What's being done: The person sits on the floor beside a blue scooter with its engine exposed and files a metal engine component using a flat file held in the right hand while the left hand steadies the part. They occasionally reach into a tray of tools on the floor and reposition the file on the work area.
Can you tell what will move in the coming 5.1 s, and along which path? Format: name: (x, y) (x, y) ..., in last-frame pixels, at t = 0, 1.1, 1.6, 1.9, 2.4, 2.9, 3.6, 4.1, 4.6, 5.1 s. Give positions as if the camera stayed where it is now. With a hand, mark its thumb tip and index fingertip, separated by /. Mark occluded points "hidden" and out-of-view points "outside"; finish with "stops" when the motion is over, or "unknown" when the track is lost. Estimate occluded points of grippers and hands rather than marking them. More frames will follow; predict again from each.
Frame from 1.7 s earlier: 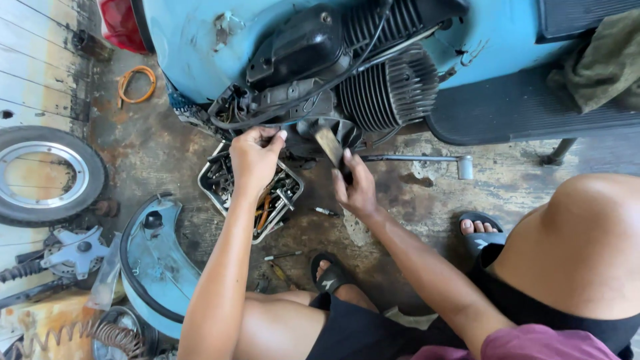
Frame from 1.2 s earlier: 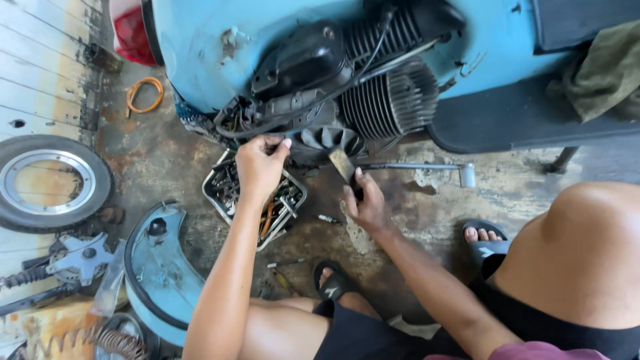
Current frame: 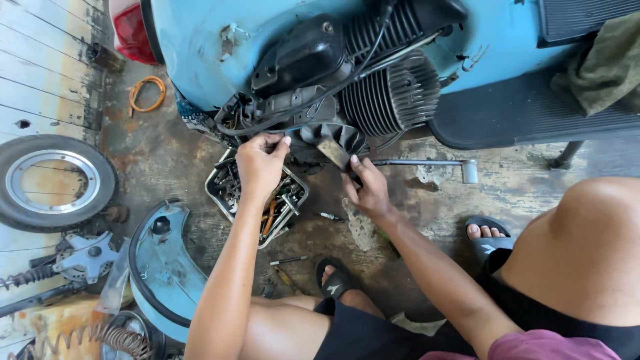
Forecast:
flat file with dark handle: (339, 159) (310, 153) (327, 160) (326, 158) (323, 152) (325, 158) (328, 162) (318, 141) (324, 157) (318, 148)
right hand: (343, 172)/(349, 152) (321, 173)/(326, 155) (330, 180)/(336, 160) (327, 179)/(334, 159) (324, 180)/(332, 161) (326, 179)/(333, 161) (328, 185)/(335, 165) (319, 168)/(328, 147) (329, 182)/(335, 166) (320, 174)/(327, 155)

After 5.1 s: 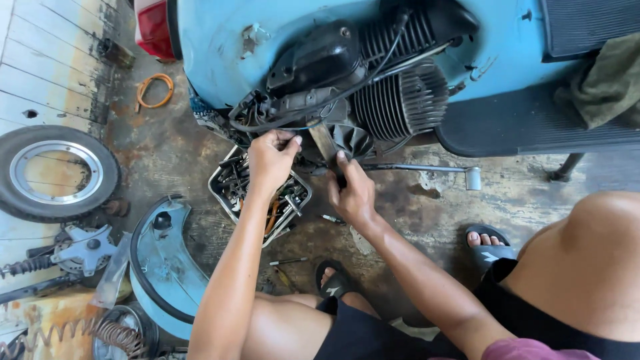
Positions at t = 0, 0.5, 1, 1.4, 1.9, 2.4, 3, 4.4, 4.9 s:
flat file with dark handle: (327, 149) (361, 186) (384, 168) (388, 167) (372, 174) (353, 177) (350, 167) (346, 151) (345, 176)
left hand: (298, 143)/(295, 140) (298, 142)/(295, 138) (299, 142)/(296, 139) (314, 140)/(310, 135) (318, 139)/(312, 138) (307, 137)/(285, 137) (306, 139)/(293, 142) (304, 136)/(299, 141) (302, 139)/(298, 147)
right hand: (328, 174)/(336, 156) (359, 203)/(370, 187) (378, 191)/(394, 175) (381, 190)/(397, 175) (364, 195)/(379, 177) (350, 196)/(364, 177) (344, 191)/(355, 175) (343, 176)/(353, 160) (341, 188)/(352, 172)

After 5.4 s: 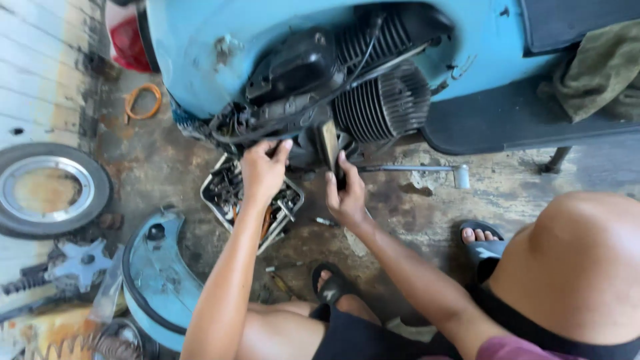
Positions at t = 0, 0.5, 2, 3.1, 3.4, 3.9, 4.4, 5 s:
flat file with dark handle: (332, 150) (337, 182) (332, 156) (339, 156) (335, 151) (338, 173) (332, 153) (339, 185)
right hand: (330, 177)/(340, 158) (333, 194)/(343, 178) (328, 181)/(341, 163) (334, 183)/(345, 167) (331, 184)/(341, 169) (332, 196)/(342, 180) (333, 188)/(337, 171) (333, 202)/(344, 186)

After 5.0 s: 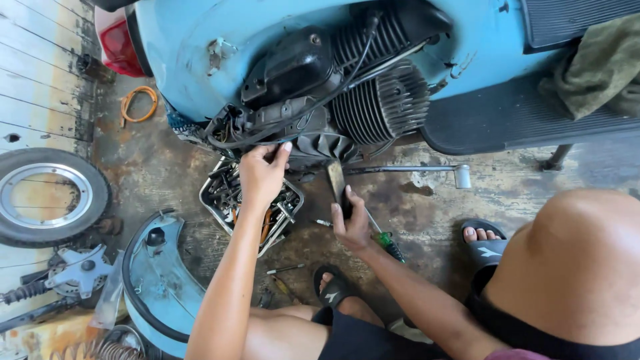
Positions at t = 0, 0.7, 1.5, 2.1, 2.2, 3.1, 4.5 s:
flat file with dark handle: (338, 186) (341, 198) (344, 190) (334, 156) (339, 166) (336, 158) (350, 184)
right hand: (333, 204)/(344, 188) (338, 212)/(348, 196) (340, 207)/(355, 190) (331, 182)/(343, 165) (333, 187)/(345, 171) (333, 182)/(345, 165) (348, 207)/(359, 190)

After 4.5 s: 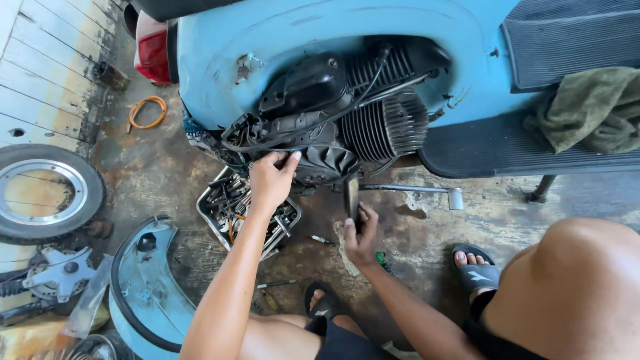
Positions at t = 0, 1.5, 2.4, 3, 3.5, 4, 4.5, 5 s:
flat file with dark handle: (352, 201) (333, 181) (333, 186) (331, 179) (332, 184) (327, 170) (333, 191) (329, 176)
right hand: (349, 223)/(360, 207) (330, 200)/(338, 181) (329, 210)/(340, 193) (327, 203)/(338, 185) (328, 206)/(339, 190) (326, 200)/(336, 181) (327, 215)/(338, 198) (325, 205)/(336, 187)

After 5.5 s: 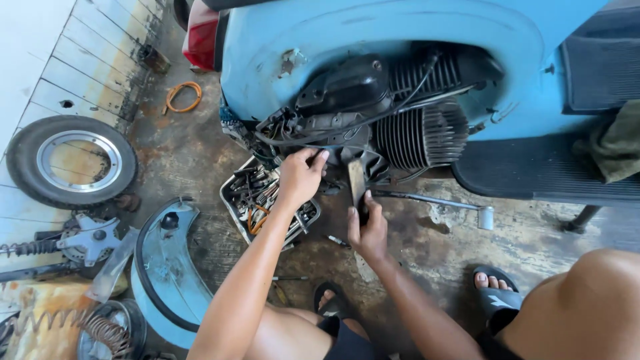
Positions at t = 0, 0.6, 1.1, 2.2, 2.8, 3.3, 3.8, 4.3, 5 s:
flat file with dark handle: (357, 187) (355, 182) (355, 186) (353, 174) (354, 184) (354, 179) (355, 181) (356, 187) (352, 180)

